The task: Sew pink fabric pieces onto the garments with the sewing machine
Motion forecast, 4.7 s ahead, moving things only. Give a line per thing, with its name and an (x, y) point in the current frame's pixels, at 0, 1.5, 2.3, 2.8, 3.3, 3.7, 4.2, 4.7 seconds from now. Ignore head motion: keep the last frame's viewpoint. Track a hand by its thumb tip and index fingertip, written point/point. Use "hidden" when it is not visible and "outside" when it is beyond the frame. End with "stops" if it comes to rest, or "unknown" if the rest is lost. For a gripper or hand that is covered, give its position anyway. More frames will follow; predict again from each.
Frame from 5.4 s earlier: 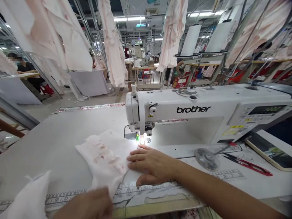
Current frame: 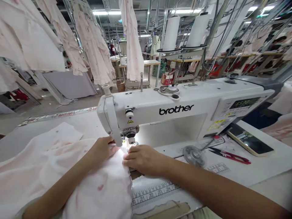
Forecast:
large pink printed garment: (68, 176) (68, 183) (65, 182) (70, 178) (71, 180) (63, 185) (67, 182) (64, 176)
right hand: (127, 169)/(128, 168) (127, 173)/(125, 164) (126, 169)/(126, 160) (127, 163)/(126, 154) (128, 165)/(128, 153) (130, 189)/(134, 180) (128, 200)/(137, 202) (129, 176)/(133, 178)

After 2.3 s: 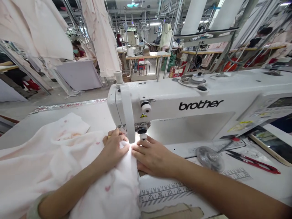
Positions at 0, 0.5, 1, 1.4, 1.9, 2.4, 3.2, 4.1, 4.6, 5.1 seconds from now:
large pink printed garment: (73, 173) (78, 169) (78, 172) (71, 177) (75, 174) (72, 168) (70, 168) (84, 164) stops
right hand: (133, 165)/(133, 156) (135, 159)/(133, 149) (136, 161)/(136, 149) (138, 187)/(143, 178) (137, 199)/(146, 202) (137, 172)/(141, 175) (140, 199)/(140, 194) (137, 166)/(127, 163) (140, 171)/(143, 169) (138, 170)/(138, 164)

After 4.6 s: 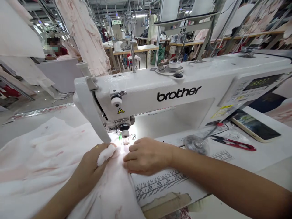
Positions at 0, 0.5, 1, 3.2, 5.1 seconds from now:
large pink printed garment: (64, 173) (65, 172) (60, 169) (66, 169) (61, 174)
left hand: (106, 155)/(113, 154) (106, 164)/(119, 160) (108, 166)/(113, 166) (112, 155)/(116, 159) unknown
right hand: (128, 169)/(133, 166) (126, 168)/(126, 161) (123, 161)/(122, 159) (127, 162)/(127, 156) (128, 155)/(129, 153)

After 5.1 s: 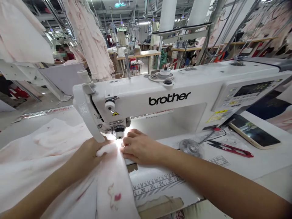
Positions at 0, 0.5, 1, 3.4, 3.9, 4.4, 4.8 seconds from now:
large pink printed garment: (59, 170) (55, 174) (48, 177) outside outside (20, 213) (21, 207)
right hand: (123, 156)/(125, 154) (123, 154)/(126, 152) (122, 153)/(122, 147) outside outside outside outside

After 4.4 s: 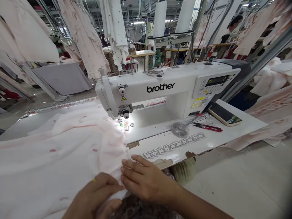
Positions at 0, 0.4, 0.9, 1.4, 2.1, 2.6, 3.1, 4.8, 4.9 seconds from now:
large pink printed garment: (66, 161) (65, 159) (67, 147) (77, 139) (77, 137) (76, 139) (78, 140) (72, 141) (73, 141)
left hand: (110, 187)/(119, 181) (105, 126)/(101, 131) (108, 137)/(110, 130) (119, 140)/(125, 130) (114, 131)/(114, 133) (108, 134)/(113, 131) (117, 140)/(125, 133) (109, 132)/(119, 126) (109, 129)/(119, 125)
right hand: (126, 182)/(124, 179) (126, 177)/(127, 177) (135, 177)/(134, 176) (135, 175)/(136, 172) (129, 153)/(133, 156) (128, 153)/(133, 155) (128, 153)/(134, 154) (125, 137)/(126, 141) (125, 136)/(125, 140)

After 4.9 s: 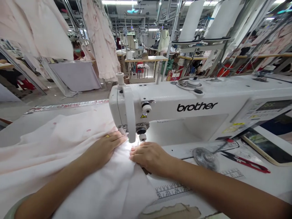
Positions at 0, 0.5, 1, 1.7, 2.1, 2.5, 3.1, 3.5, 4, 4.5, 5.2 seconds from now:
large pink printed garment: (71, 158) (72, 158) (71, 161) (77, 162) (77, 164) (73, 162) (70, 157) (72, 152) stops
left hand: (115, 143)/(127, 139) (123, 153)/(127, 147) (119, 151)/(118, 160) (125, 159)/(125, 155) (123, 164)/(134, 159) (124, 164)/(136, 161) (124, 154)/(134, 153) (123, 150)/(133, 148) (123, 149)/(131, 149) (120, 170)/(126, 162) (115, 152)/(120, 152)
right hand: (134, 157)/(134, 162) (135, 152)/(133, 150) (133, 155)/(134, 156) (142, 159)/(139, 162) (142, 160)/(142, 162) (141, 160)/(144, 161) (137, 156)/(133, 150) (138, 153)/(135, 147) (140, 154)/(138, 152) (140, 171)/(138, 168) outside/(125, 196)

